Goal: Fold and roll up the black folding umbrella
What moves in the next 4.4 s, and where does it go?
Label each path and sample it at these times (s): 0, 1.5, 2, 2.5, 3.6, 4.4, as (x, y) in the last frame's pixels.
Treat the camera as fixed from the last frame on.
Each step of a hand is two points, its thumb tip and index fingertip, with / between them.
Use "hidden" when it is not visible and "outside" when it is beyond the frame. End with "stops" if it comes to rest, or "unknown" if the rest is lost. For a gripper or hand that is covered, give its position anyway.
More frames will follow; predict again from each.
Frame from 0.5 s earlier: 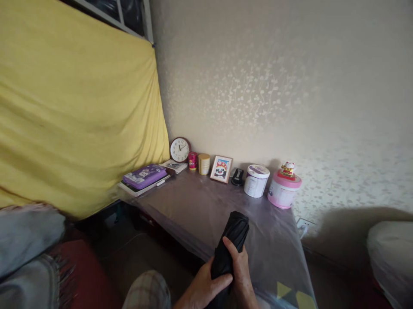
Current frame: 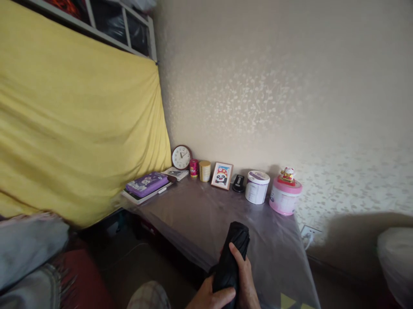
black folding umbrella: (230, 263) (225, 271) (212, 280) (205, 281) (207, 288) (220, 266)
left hand: (233, 288)/(232, 278) (219, 272)/(237, 307) (215, 284)/(217, 289) (207, 282)/(211, 277) unknown

